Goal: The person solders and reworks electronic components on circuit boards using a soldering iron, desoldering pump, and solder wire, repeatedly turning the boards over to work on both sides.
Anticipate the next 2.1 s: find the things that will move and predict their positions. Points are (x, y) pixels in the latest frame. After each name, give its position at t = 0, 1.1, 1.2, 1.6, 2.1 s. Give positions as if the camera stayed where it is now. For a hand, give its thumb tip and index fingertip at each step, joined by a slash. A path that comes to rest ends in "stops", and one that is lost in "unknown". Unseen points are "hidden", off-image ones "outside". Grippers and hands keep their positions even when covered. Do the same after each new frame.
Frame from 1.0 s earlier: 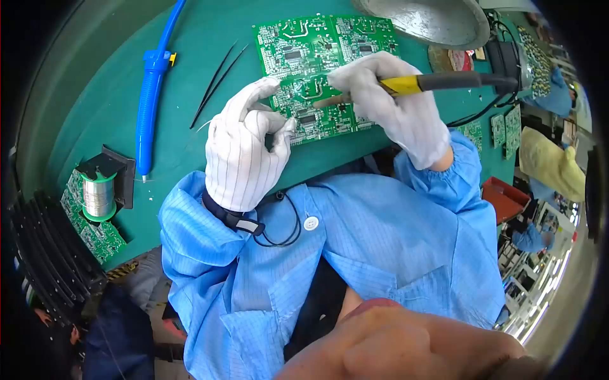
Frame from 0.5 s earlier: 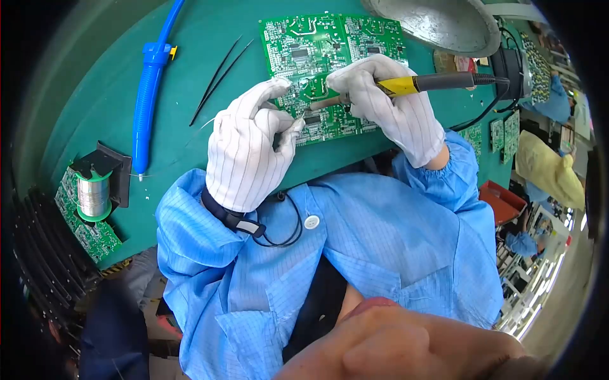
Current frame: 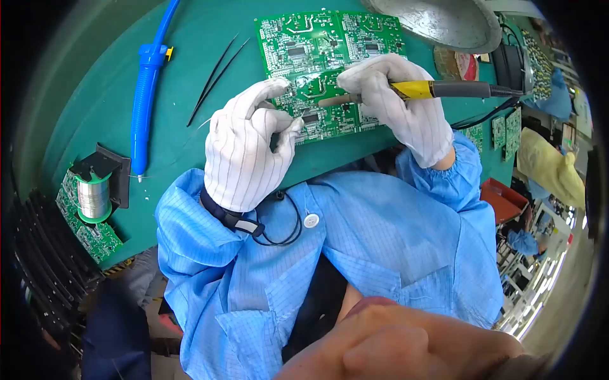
yellow and grey soldering iron: (412, 89) (403, 88) (406, 89) (410, 93) (428, 100)
right hand: (361, 79)/(348, 83) (345, 93)/(341, 89) (348, 92)/(346, 88) (349, 94)/(348, 90) (369, 89)/(363, 87)

